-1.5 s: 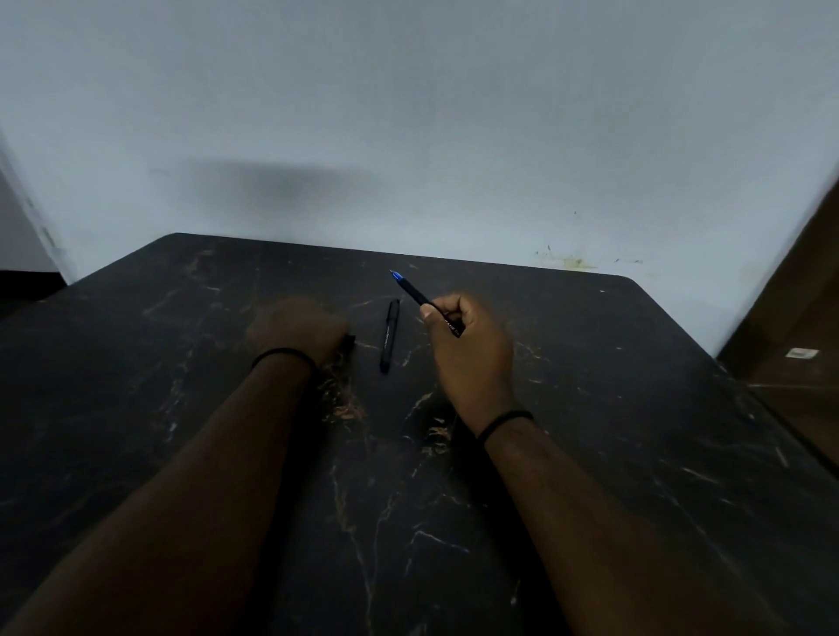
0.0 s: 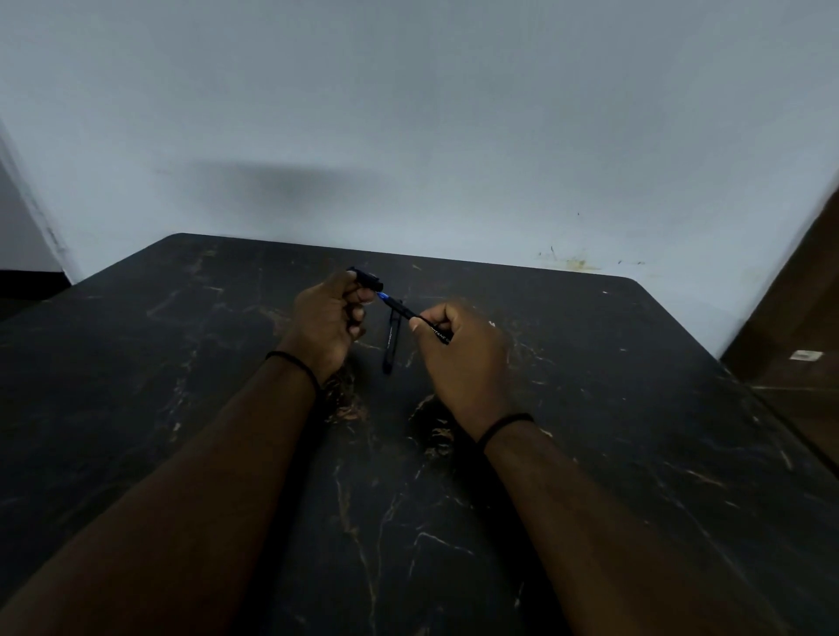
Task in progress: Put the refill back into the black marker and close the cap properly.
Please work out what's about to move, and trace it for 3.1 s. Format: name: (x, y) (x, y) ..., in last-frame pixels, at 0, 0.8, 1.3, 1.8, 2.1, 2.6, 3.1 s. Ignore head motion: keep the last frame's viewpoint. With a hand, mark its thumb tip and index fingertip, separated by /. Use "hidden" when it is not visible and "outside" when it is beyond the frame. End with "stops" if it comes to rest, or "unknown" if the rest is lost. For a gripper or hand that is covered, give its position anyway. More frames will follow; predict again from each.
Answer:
black marker cap: (366, 279) (386, 296) (402, 304) (405, 301) (400, 293) (417, 305) (405, 308)
left hand: (354, 276)/(370, 282) (376, 273)/(391, 296) (387, 292)/(411, 301) (392, 290)/(415, 300) (388, 277)/(414, 289) (360, 285)/(368, 295) (364, 288)/(371, 294)
right hand: (417, 318)/(420, 331) (420, 317)/(424, 320) (423, 317)/(429, 329) (425, 318)/(427, 330) (421, 323)/(420, 335) (427, 331)/(442, 355) (406, 327)/(416, 339)

